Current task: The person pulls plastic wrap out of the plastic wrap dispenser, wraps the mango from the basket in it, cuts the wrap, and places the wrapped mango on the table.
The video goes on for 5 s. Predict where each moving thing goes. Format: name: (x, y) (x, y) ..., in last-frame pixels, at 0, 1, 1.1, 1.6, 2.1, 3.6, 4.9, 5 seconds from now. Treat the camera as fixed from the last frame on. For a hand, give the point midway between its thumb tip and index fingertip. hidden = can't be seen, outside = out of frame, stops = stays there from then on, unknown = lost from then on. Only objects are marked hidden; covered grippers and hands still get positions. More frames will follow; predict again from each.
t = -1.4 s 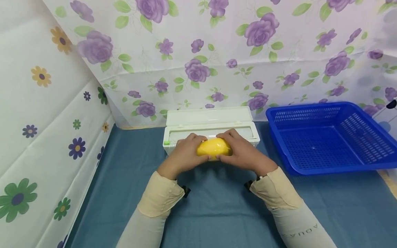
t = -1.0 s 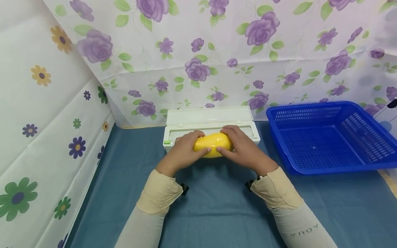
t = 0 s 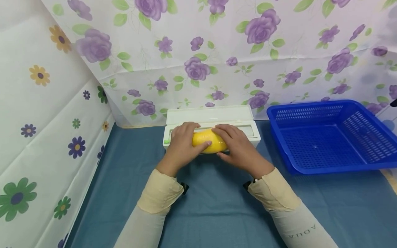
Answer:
yellow mango: (210, 141) (211, 139) (211, 138) (211, 138) (211, 136) (210, 130) (209, 124) (210, 124)
clear plastic wrap sheet: (210, 139) (211, 136) (211, 136) (211, 136) (211, 134) (210, 130) (209, 125) (210, 124)
left hand: (204, 135) (202, 139) (202, 140) (200, 137) (200, 134) (199, 130) (198, 124) (198, 124)
right hand: (212, 142) (218, 136) (218, 136) (218, 135) (219, 133) (220, 128) (220, 122) (221, 122)

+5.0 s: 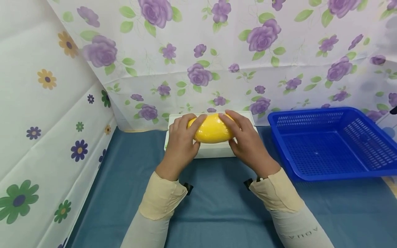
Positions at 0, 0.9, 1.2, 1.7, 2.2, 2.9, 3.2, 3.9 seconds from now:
yellow mango: (212, 128) (213, 127) (213, 125) (212, 120) (213, 118) stops
clear plastic wrap sheet: (212, 129) (214, 129) (213, 129) (214, 129) (214, 134) (214, 135) stops
left hand: (200, 128) (200, 127) (199, 125) (199, 121) (198, 119) stops

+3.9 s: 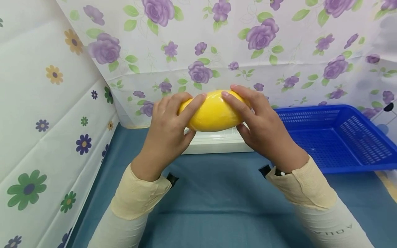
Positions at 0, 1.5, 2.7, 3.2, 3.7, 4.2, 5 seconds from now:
yellow mango: (213, 111) (221, 175) (218, 193) (217, 192) (212, 191) (212, 190) (217, 182)
clear plastic wrap sheet: (215, 132) (216, 153) (215, 164) (214, 161) (213, 159) (213, 159) (214, 155)
left hand: (198, 112) (206, 172) (205, 191) (205, 192) (205, 191) (204, 189) (212, 181)
right hand: (229, 109) (233, 173) (228, 190) (225, 189) (213, 192) (212, 190) (213, 179)

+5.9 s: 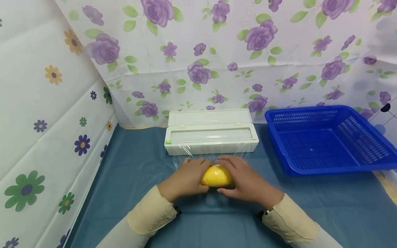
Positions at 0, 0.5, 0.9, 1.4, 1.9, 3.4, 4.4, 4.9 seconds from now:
yellow mango: (216, 176) (215, 172) (215, 168) (214, 166) (214, 162) (213, 153) (213, 144) (213, 139)
clear plastic wrap sheet: (213, 154) (213, 151) (212, 150) (212, 149) (214, 147) (213, 144) (213, 140) (213, 137)
left hand: (209, 175) (210, 172) (209, 167) (209, 164) (209, 162) (206, 153) (204, 144) (202, 139)
right hand: (214, 174) (214, 171) (214, 166) (214, 165) (215, 162) (215, 153) (211, 141) (214, 139)

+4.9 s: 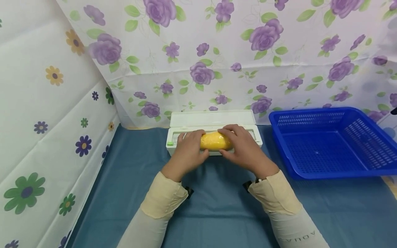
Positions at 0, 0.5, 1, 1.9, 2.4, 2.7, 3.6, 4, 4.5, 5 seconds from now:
yellow mango: (215, 141) (216, 139) (215, 138) (215, 131) (215, 130) (215, 129) (215, 127) stops
clear plastic wrap sheet: (215, 139) (216, 138) (215, 137) (215, 133) stops
left hand: (205, 141) (202, 139) (200, 139) (199, 132) (198, 130) (198, 130) (197, 128) stops
right hand: (216, 141) (222, 138) (224, 137) (226, 130) (227, 128) (227, 127) (228, 126) (229, 125) (231, 124) (233, 124)

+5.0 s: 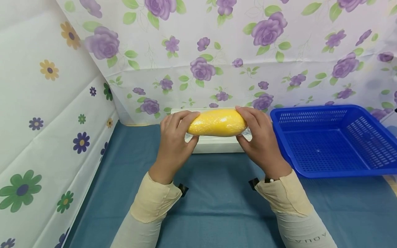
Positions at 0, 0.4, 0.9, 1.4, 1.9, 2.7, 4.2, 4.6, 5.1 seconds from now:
yellow mango: (218, 123) (218, 122) (219, 123) (218, 122) (220, 118) (222, 146) (218, 186) (212, 182) (211, 179)
clear plastic wrap sheet: (218, 129) (218, 129) (219, 130) (219, 129) (220, 129) (222, 142) (216, 162) (214, 158) (213, 155)
left hand: (196, 124) (196, 123) (196, 123) (196, 123) (195, 120) (197, 147) (204, 187) (202, 185) (203, 181)
right hand: (234, 121) (235, 122) (236, 121) (236, 120) (238, 117) (242, 144) (230, 186) (217, 191) (214, 182)

